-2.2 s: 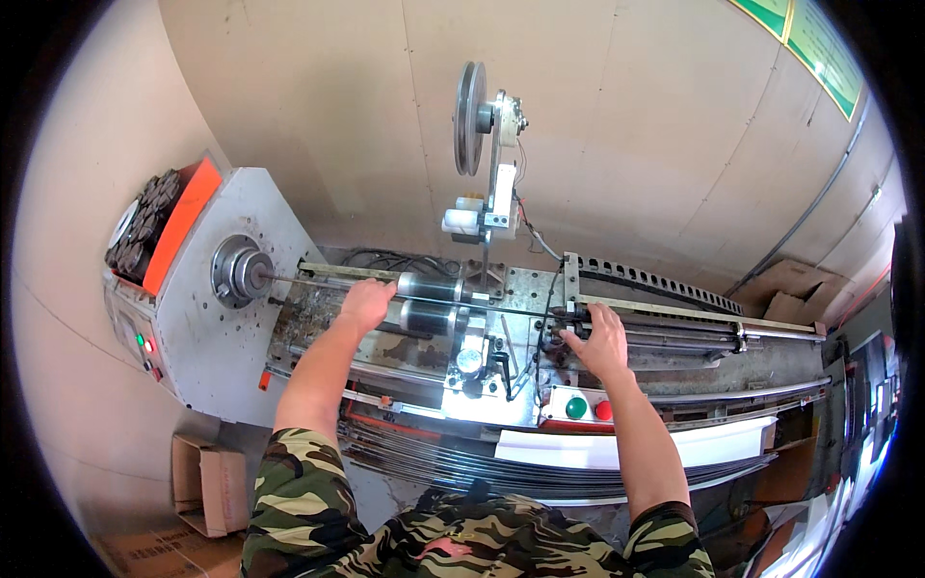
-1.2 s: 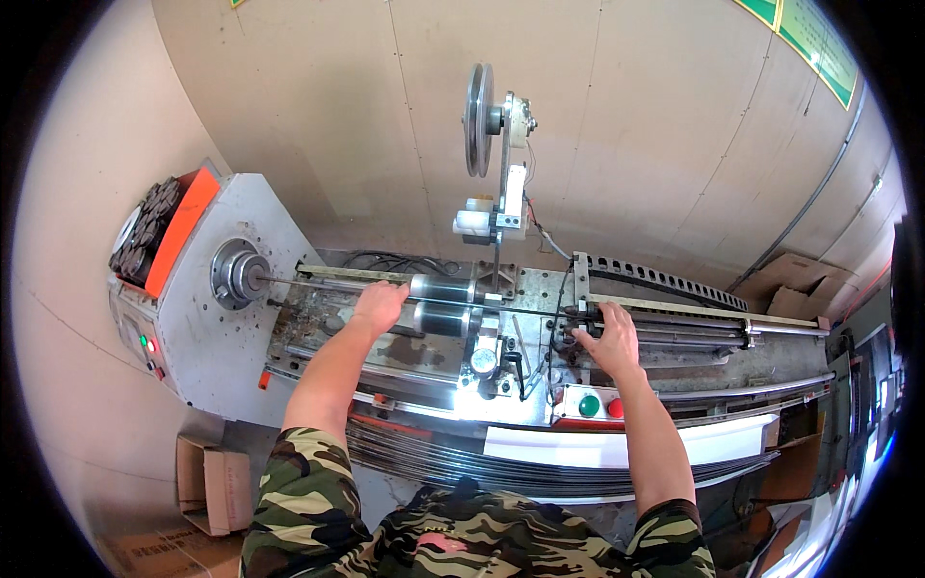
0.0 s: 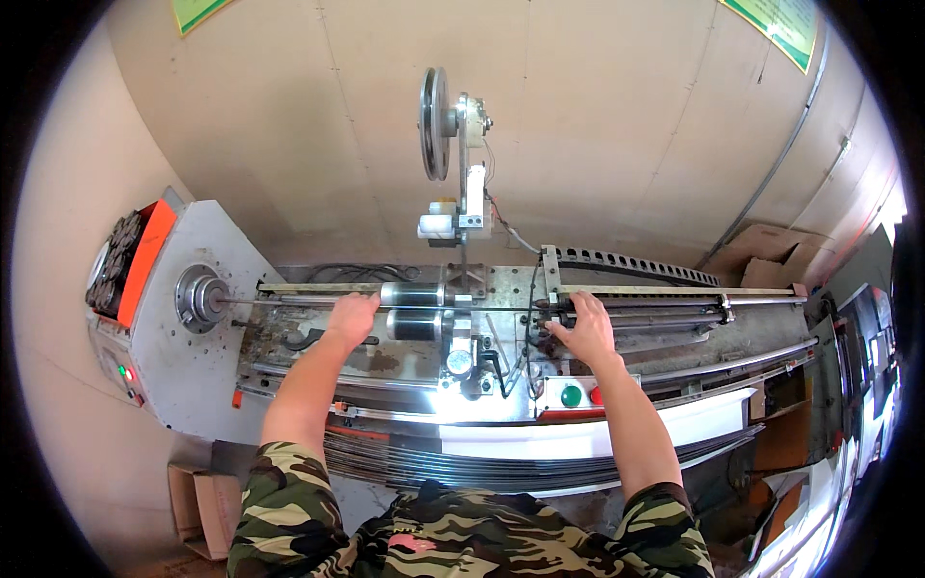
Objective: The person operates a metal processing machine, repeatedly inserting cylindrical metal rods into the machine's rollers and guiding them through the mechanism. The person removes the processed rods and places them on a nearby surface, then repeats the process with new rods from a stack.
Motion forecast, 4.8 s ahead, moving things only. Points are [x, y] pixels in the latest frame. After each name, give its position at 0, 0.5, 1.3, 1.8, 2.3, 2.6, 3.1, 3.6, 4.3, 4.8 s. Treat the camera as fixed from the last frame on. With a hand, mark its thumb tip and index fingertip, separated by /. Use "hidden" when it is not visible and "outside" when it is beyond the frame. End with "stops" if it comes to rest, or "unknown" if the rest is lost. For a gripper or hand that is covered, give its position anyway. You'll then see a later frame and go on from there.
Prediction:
thin dark metal rod: [402, 308] [395, 313] [387, 316] [396, 311] [406, 309] [419, 308] [422, 306] [407, 307] [383, 304] [383, 306]
left hand: [368, 312]/[371, 305] [376, 320]/[380, 308] [393, 318]/[394, 311] [406, 315]/[409, 305] [408, 312]/[412, 305] [407, 312]/[412, 306] [412, 309]/[414, 303] [416, 314]/[420, 304] [361, 312]/[373, 298] [330, 310]/[343, 297]
right hand: [552, 325]/[574, 293] [559, 333]/[580, 302] [531, 322]/[543, 298] [489, 312]/[498, 292] [493, 309]/[501, 292] [495, 308]/[502, 290] [502, 311]/[506, 288] [505, 311]/[509, 293] stops

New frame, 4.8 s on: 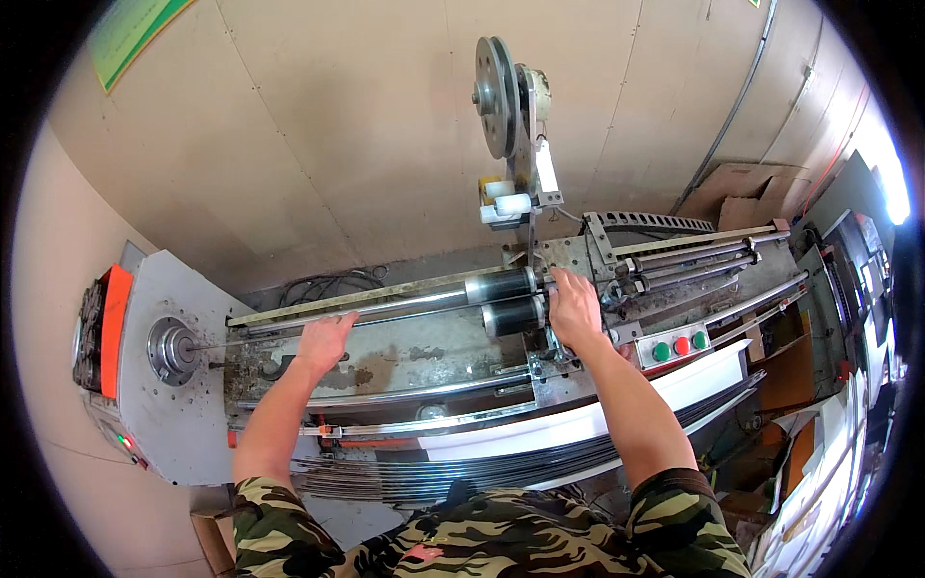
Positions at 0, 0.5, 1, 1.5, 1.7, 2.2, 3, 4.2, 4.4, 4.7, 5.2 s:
thin dark metal rod: [408, 316] [431, 309] [429, 311] [433, 310] [431, 311] [423, 316] stops
left hand: [341, 333]/[353, 315] [367, 326]/[384, 308] [380, 324]/[397, 304] [389, 324]/[408, 304] [390, 324]/[409, 304] [395, 327]/[412, 307] [400, 329]/[418, 308] [407, 331]/[424, 312] stops

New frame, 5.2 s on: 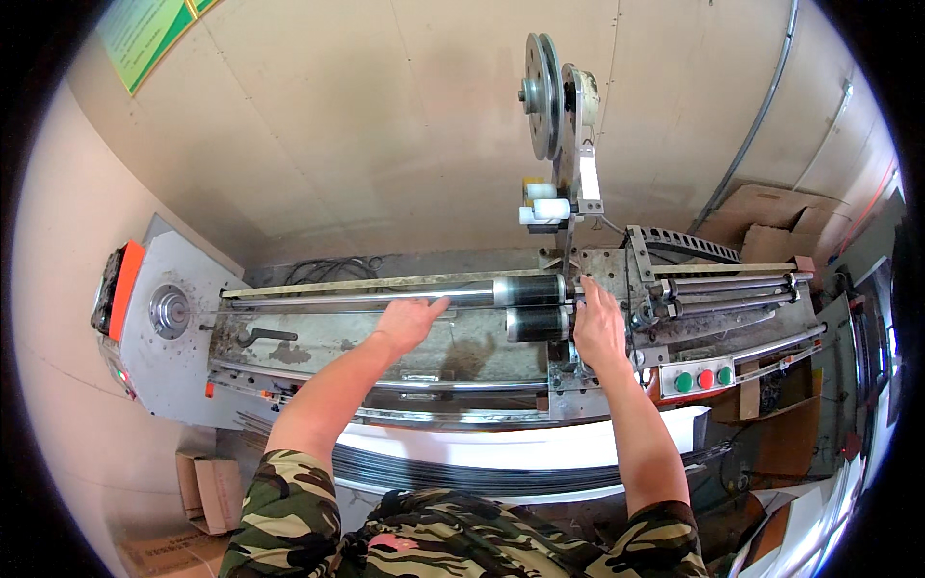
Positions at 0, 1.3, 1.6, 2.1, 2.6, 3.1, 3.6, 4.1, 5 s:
thin dark metal rod: [431, 308] [389, 308] [358, 309] [315, 304] [321, 302] [399, 443] hidden hidden hidden
bundle of dark metal rods: [484, 480] [484, 480] [484, 480] [484, 480] [484, 480] [484, 480] [411, 461] [465, 453] [610, 425]
left hand: [425, 318]/[445, 301] [410, 314]/[423, 300] [362, 314]/[373, 305] [246, 309]/[253, 303] [227, 302]/[231, 297] [306, 433]/[317, 424] [315, 434]/[323, 426] [323, 455]/[329, 423] [553, 445]/[555, 431]
right hand: [583, 304]/[586, 280] [431, 328]/[431, 303] [414, 325]/[413, 306] [370, 319]/[372, 306] [323, 310]/[323, 308] [433, 456]/[436, 454] [424, 466]/[452, 467] [420, 473]/[439, 465] [707, 498]/[715, 488]

